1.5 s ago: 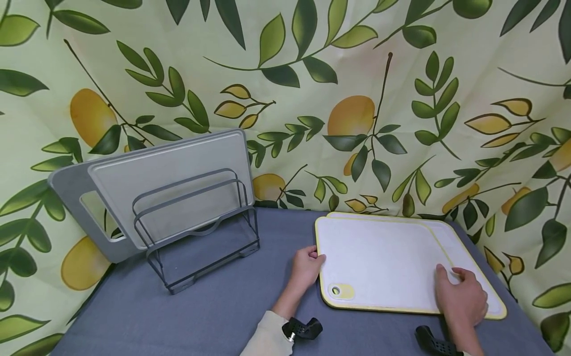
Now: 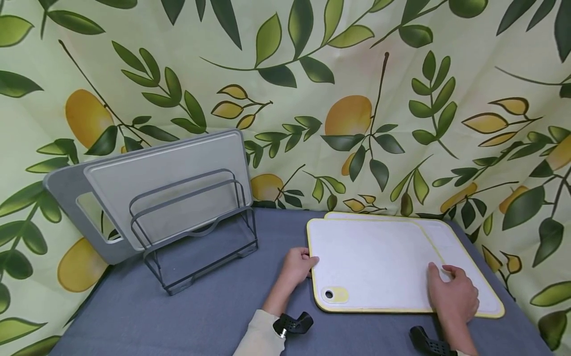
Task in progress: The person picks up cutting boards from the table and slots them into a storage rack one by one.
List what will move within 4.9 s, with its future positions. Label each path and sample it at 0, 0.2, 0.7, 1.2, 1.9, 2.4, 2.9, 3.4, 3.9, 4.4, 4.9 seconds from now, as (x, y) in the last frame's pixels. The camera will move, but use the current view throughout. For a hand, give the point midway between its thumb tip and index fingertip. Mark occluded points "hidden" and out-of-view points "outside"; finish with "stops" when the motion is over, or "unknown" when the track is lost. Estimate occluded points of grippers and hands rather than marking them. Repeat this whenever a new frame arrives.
white cutting board with yellow rim: (378, 264) (375, 264) (374, 264) (369, 263) (366, 263) (361, 261) (360, 261) (357, 261) (355, 260) (353, 260) (349, 259)
left hand: (320, 260) (317, 259) (315, 259) (310, 258) (307, 255) (302, 252) (300, 253) (298, 252) (295, 252) (292, 248) (290, 249)
right hand: (448, 268) (444, 268) (442, 267) (437, 266) (435, 266) (430, 266) (429, 266) (426, 266) (424, 266) (422, 265) (416, 265)

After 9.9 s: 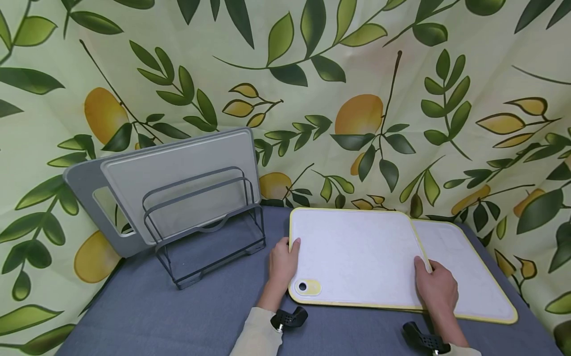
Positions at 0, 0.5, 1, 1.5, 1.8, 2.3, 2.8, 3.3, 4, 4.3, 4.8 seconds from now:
white cutting board with yellow rim: (358, 258) (358, 256) (358, 256) (359, 255) (359, 255) (359, 254) (358, 253) (354, 254) (352, 252) (352, 253) (347, 253)
left hand: (299, 242) (300, 242) (300, 241) (300, 240) (300, 239) (299, 237) (298, 235) (294, 237) (290, 235) (290, 234) (284, 237)

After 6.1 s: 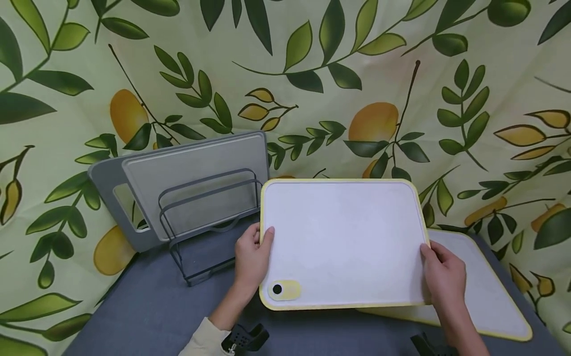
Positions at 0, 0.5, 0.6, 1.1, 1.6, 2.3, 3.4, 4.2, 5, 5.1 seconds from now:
white cutting board with yellow rim: (344, 242) (324, 230) (318, 226) (293, 217) (266, 207) (244, 195) (217, 170) (199, 150) (183, 138) (182, 137)
left hand: (274, 228) (249, 221) (243, 219) (216, 215) (186, 210) (157, 199) (131, 176) (112, 158) (93, 146) (92, 144)
right hand: (432, 243) (412, 227) (407, 223) (383, 207) (357, 195) (335, 182) (309, 157) (295, 143) (285, 132) (285, 130)

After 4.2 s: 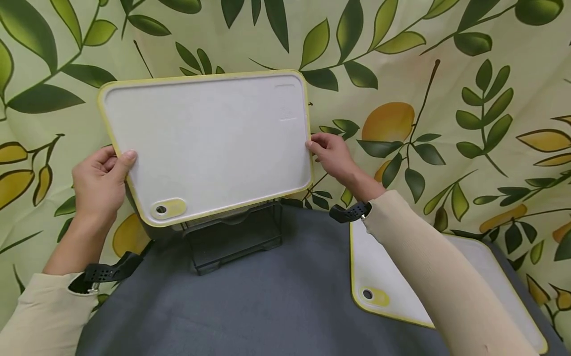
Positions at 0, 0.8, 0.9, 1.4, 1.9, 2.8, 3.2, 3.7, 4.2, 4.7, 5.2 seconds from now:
white cutting board with yellow rim: (214, 144) (200, 132) (199, 131) (195, 122) (194, 118) (195, 129) (197, 138) (200, 150) (203, 158) (207, 165) (209, 171)
left hand: (133, 150) (117, 137) (115, 135) (108, 127) (107, 119) (108, 132) (111, 140) (118, 152) (125, 162) (129, 170) (134, 177)
right hand: (308, 141) (298, 130) (299, 128) (298, 123) (297, 120) (291, 129) (290, 135) (289, 142) (289, 151) (290, 158) (290, 163)

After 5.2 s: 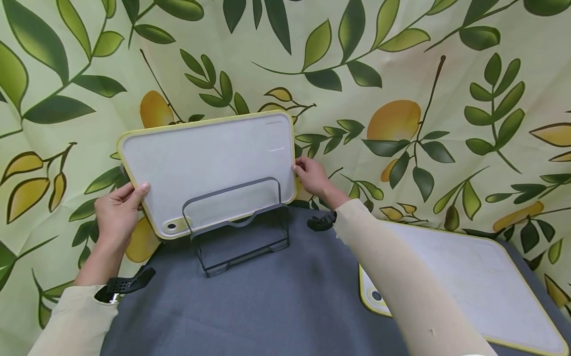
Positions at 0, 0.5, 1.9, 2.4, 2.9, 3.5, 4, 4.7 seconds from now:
white cutting board with yellow rim: (215, 174) (217, 180) (220, 190) stops
left hand: (143, 181) (147, 187) (151, 202) (151, 207) (142, 203) (201, 207) (274, 221) (329, 246)
right hand: (295, 164) (295, 168) (295, 179) (303, 187) (330, 219) (389, 245) (442, 256) (495, 280)

